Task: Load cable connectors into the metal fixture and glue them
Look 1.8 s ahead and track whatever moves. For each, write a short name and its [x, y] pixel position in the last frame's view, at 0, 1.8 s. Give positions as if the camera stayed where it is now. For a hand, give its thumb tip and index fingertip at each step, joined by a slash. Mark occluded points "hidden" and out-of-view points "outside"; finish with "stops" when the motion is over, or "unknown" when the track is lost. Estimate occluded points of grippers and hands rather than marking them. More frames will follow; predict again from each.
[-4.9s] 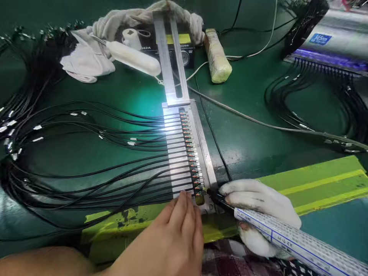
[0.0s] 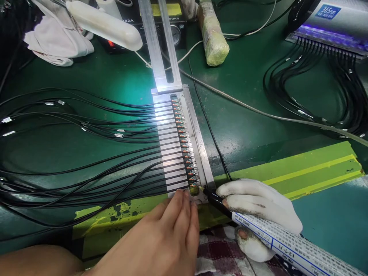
glue applicator pen with black tip: [277, 240] outside
left hand: [191, 237]/[203, 211] [218, 155]/[210, 161]
right hand: [233, 223]/[223, 206] outside

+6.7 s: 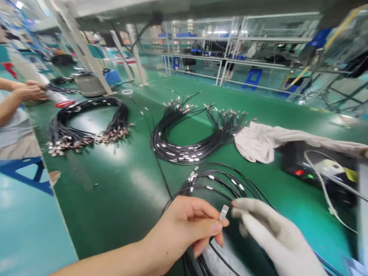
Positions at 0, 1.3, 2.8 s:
black cable with metal connector: [217, 242] outside outside
left hand: [227, 226]/[227, 229] outside outside

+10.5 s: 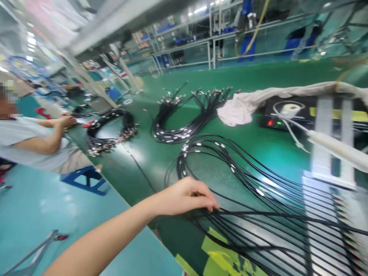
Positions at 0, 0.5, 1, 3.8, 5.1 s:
black cable with metal connector: [216, 210] [162, 205] [87, 209] [269, 211] [229, 180]
left hand: [213, 198]/[213, 203] [131, 142]/[129, 142] [82, 86]/[105, 96] [280, 217]/[271, 213] [238, 184]/[247, 184]

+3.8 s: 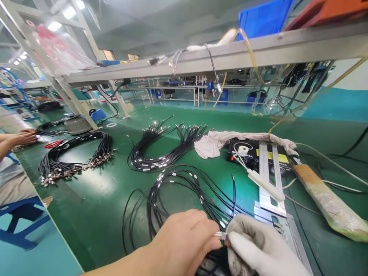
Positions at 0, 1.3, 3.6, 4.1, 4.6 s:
black cable with metal connector: [216, 239] [189, 211] [180, 203] [82, 130] hidden
left hand: [217, 242]/[217, 242] [196, 214]/[203, 215] [122, 218]/[118, 222] [100, 135]/[97, 130] [162, 176]/[163, 176]
right hand: [222, 231]/[231, 252] [223, 215]/[218, 230] unknown

